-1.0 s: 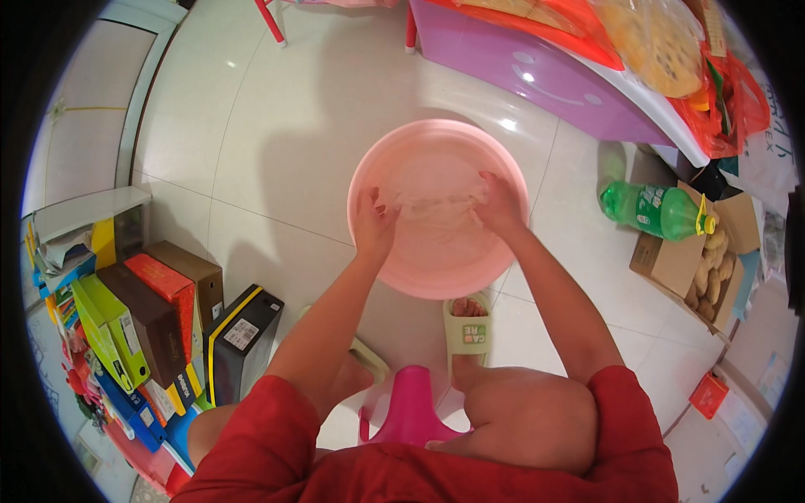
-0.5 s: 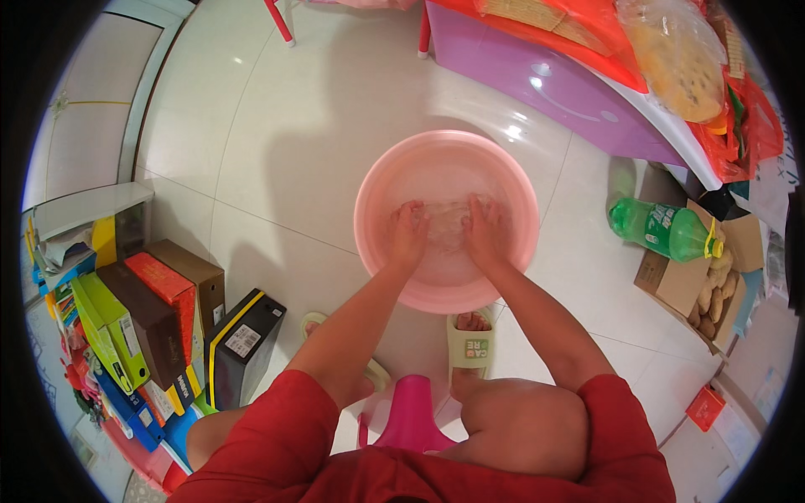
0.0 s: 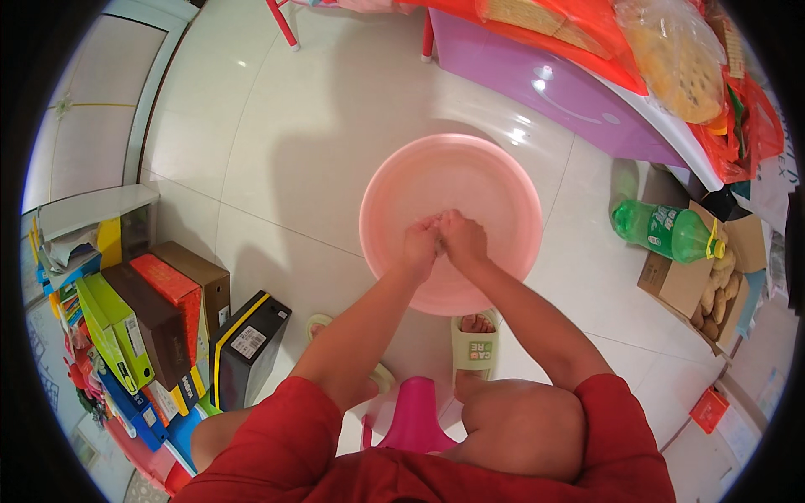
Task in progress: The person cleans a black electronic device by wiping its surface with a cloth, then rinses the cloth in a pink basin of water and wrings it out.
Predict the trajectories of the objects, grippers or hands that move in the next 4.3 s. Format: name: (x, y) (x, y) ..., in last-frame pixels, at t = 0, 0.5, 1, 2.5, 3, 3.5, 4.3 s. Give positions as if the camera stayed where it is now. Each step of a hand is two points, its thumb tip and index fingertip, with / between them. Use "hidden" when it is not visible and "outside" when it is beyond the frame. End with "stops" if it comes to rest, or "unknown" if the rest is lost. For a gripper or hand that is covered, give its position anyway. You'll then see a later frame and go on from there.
thin off-white cloth: (440, 239) (455, 228) (445, 228) (461, 228) (453, 230) (463, 235) (467, 245)
left hand: (436, 220)/(444, 216) (438, 219)/(437, 202) (420, 235)/(420, 205) (455, 251)/(462, 235) (454, 253)/(455, 251) (450, 237)/(433, 220) (495, 256)/(473, 236)
right hand: (437, 220)/(443, 222) (467, 220)/(479, 207) (469, 221)/(471, 209) (470, 206)/(461, 198) (454, 220)/(441, 212) (451, 220)/(448, 219) (447, 220)/(453, 246)

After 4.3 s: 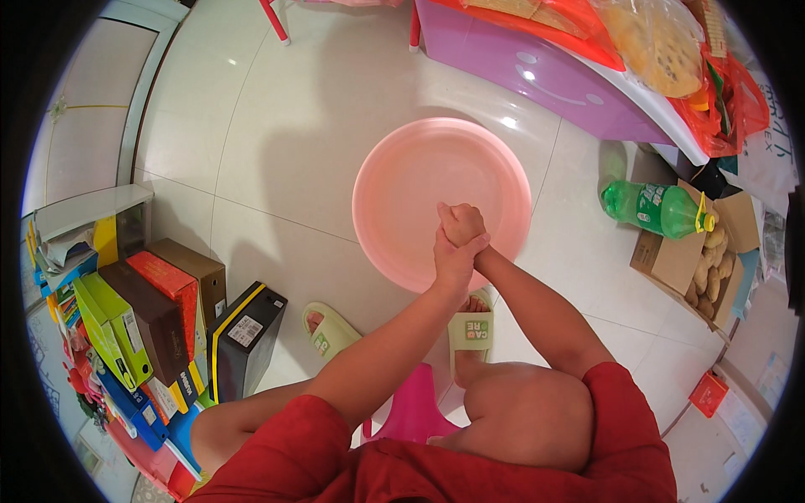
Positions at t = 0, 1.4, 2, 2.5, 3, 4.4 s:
thin off-white cloth: (459, 226) (307, 259) (212, 370) (197, 397) (182, 406) (191, 399)
left hand: (487, 235)/(465, 218) (320, 284)/(324, 253) (222, 392)/(204, 366) (191, 405)/(194, 398) (173, 407)/(175, 400) (188, 400)/(175, 391)
right hand: (438, 202)/(445, 229) (304, 275)/(291, 226) (214, 377)/(208, 348) (191, 398)/(191, 382) (190, 398)/(184, 375) (181, 399)/(174, 392)

